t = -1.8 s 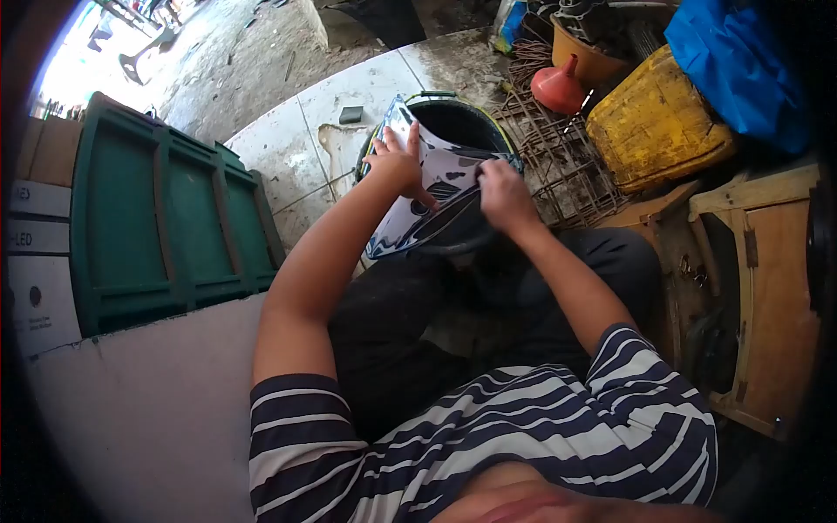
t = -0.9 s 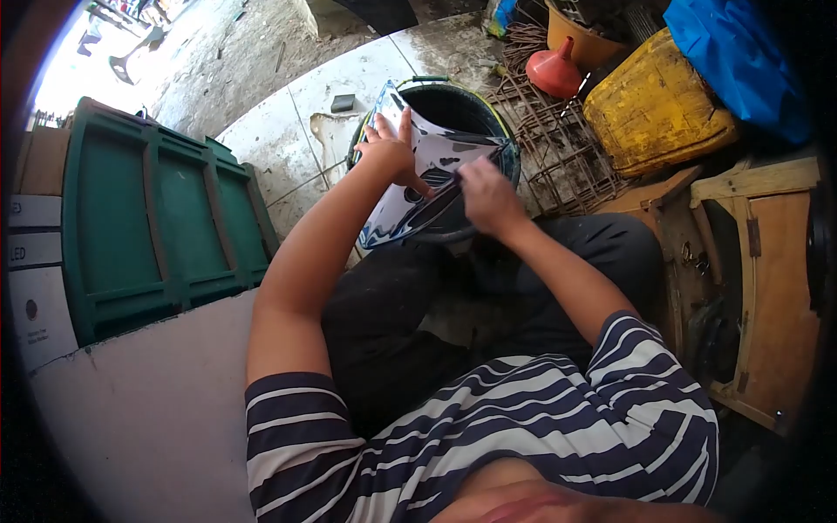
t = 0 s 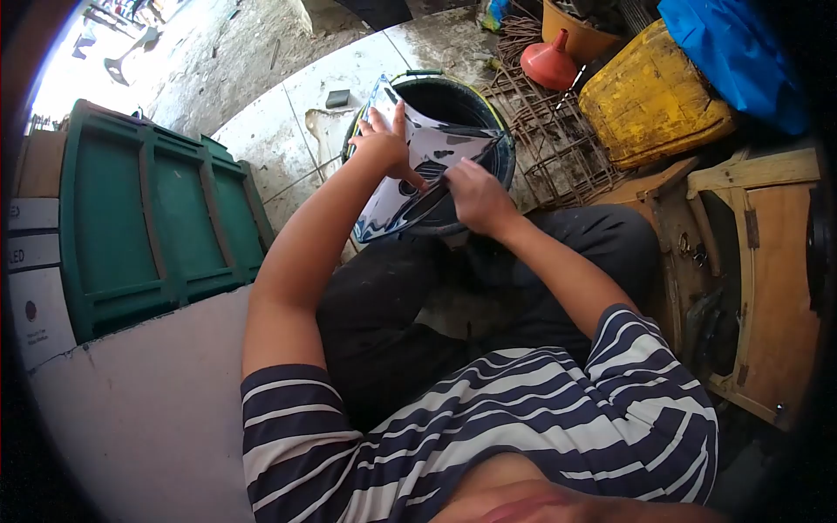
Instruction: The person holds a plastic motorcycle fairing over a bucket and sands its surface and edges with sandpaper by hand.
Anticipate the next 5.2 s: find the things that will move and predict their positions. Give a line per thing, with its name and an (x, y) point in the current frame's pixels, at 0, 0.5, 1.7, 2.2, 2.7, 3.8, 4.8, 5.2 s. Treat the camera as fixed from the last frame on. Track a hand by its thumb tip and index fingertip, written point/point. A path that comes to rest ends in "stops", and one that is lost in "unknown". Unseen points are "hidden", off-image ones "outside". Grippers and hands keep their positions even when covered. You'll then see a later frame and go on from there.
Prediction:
small piece of sandpaper: (445, 179) (473, 150) (456, 165) (457, 166) (466, 157) (471, 151) (468, 152) (453, 162)
left hand: (424, 190)/(397, 99) (422, 191)/(397, 100) (422, 141)/(409, 95) (422, 144)/(416, 105) (422, 145)/(416, 103) (422, 144)/(415, 106) (425, 153)/(430, 116) (430, 143)/(437, 107)
right hand: (455, 180)/(451, 174) (478, 154)/(475, 149) (464, 169)/(459, 164) (464, 170)/(461, 164) (471, 161)/(466, 156) (473, 156)/(472, 150) (470, 158)/(469, 154) (460, 168)/(457, 161)

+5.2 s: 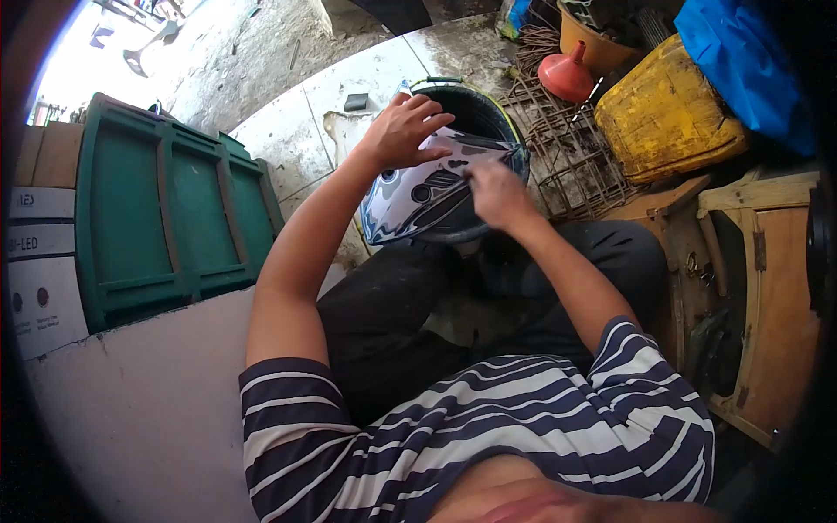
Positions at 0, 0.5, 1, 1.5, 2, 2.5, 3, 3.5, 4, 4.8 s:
small piece of sandpaper: (467, 173) (483, 163) (470, 176) (480, 165) (463, 183) (476, 166) (471, 171) (474, 167) (471, 170) (459, 187)
left hand: (445, 152)/(453, 118) (435, 169)/(445, 133) (437, 164)/(447, 131) stops
right hand: (474, 179)/(471, 171) (489, 167)/(485, 163) (474, 180)/(471, 174) (483, 169)/(481, 162) (470, 186)/(469, 181) (481, 171)/(479, 165) (476, 177)/(476, 173) (481, 170)/(480, 165) (475, 176)/(475, 171) (463, 189)/(461, 183)

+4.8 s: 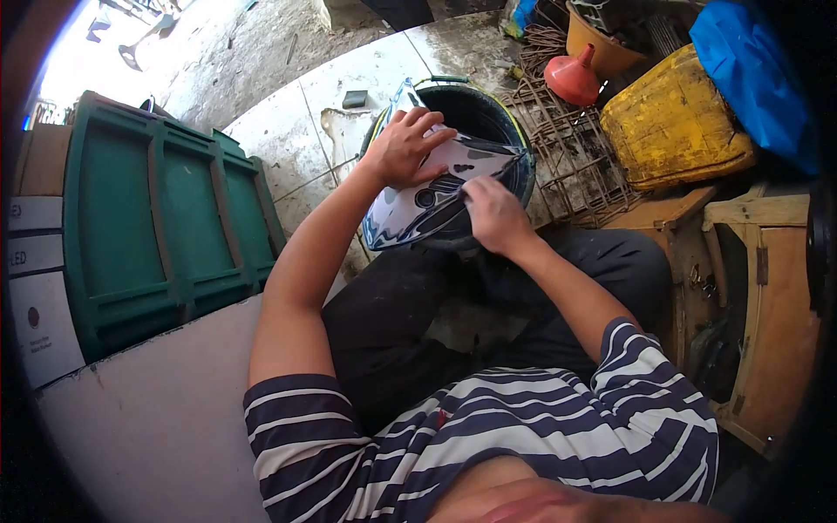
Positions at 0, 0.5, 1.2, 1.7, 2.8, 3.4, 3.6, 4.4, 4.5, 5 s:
small piece of sandpaper: (466, 194) (495, 172) (468, 190) (496, 166) (469, 186) (488, 166) (492, 169) (468, 184) (489, 168) (477, 169)
right hand: (470, 196)/(468, 189) (492, 184)/(491, 177) (475, 194)/(472, 188) (500, 171)/(498, 167) (474, 193)/(472, 184) (488, 179)/(487, 173) (496, 172)/(494, 166) (473, 202)/(468, 192) (493, 181)/(490, 172) (486, 178)/(481, 168)

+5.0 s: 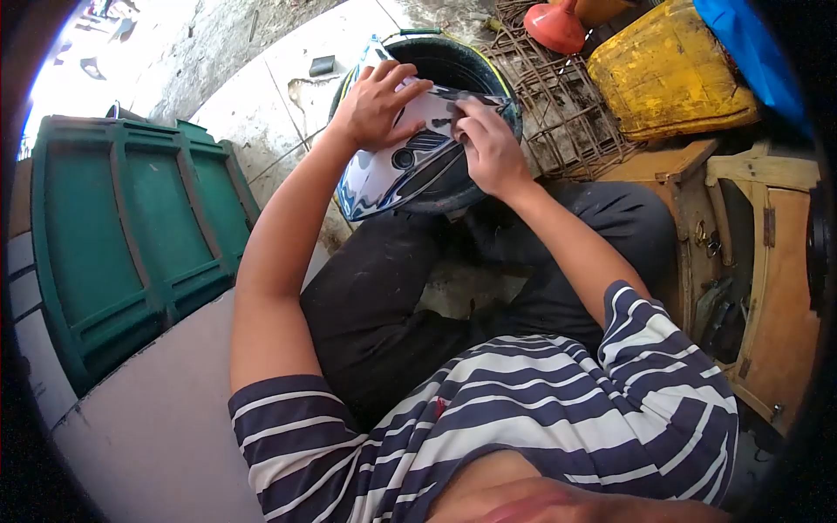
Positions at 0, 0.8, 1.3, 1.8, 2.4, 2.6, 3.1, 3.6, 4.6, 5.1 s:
small piece of sandpaper: (458, 123) (448, 117) (465, 107) (489, 107) (458, 102) (475, 96) (473, 96) (487, 98) (481, 105) (486, 110)
right hand: (469, 132)/(462, 121) (461, 134)/(453, 122) (469, 134)/(465, 120) (486, 120)/(486, 103) (467, 123)/(461, 111) (479, 116)/(473, 98) (478, 109)/(469, 91) (490, 109)/(487, 97) (482, 117)/(481, 99) (491, 121)/(490, 101)

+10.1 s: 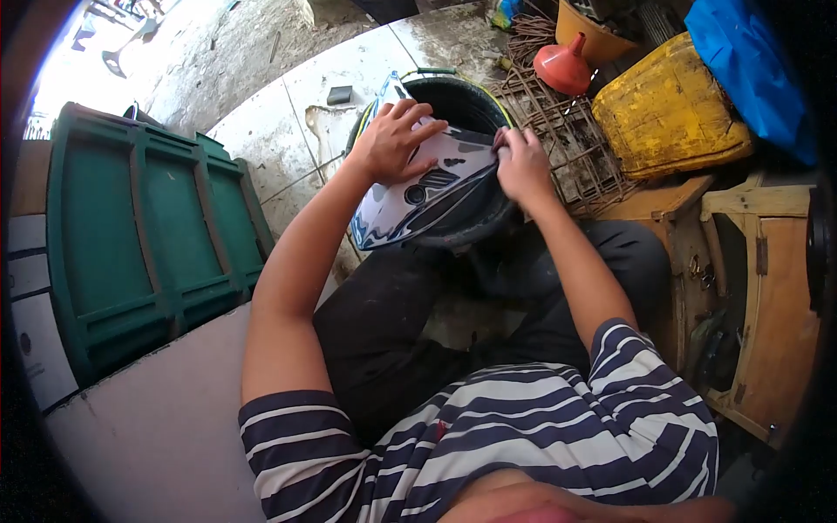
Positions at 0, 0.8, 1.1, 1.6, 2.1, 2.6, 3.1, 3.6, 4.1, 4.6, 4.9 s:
small piece of sandpaper: (500, 141) (494, 146) (497, 140) (488, 141) (486, 143) (503, 138) (493, 139) (485, 140) (477, 145) (493, 139) (478, 142)
right hand: (501, 149)/(501, 140) (498, 154)/(503, 132) (499, 148)/(501, 131) (493, 152)/(493, 132) (488, 155)/(489, 131) (503, 149)/(504, 141) (495, 149)/(497, 132) (490, 154)/(489, 133) (478, 158)/(479, 145) (496, 147)/(495, 135) (482, 153)/(481, 139)

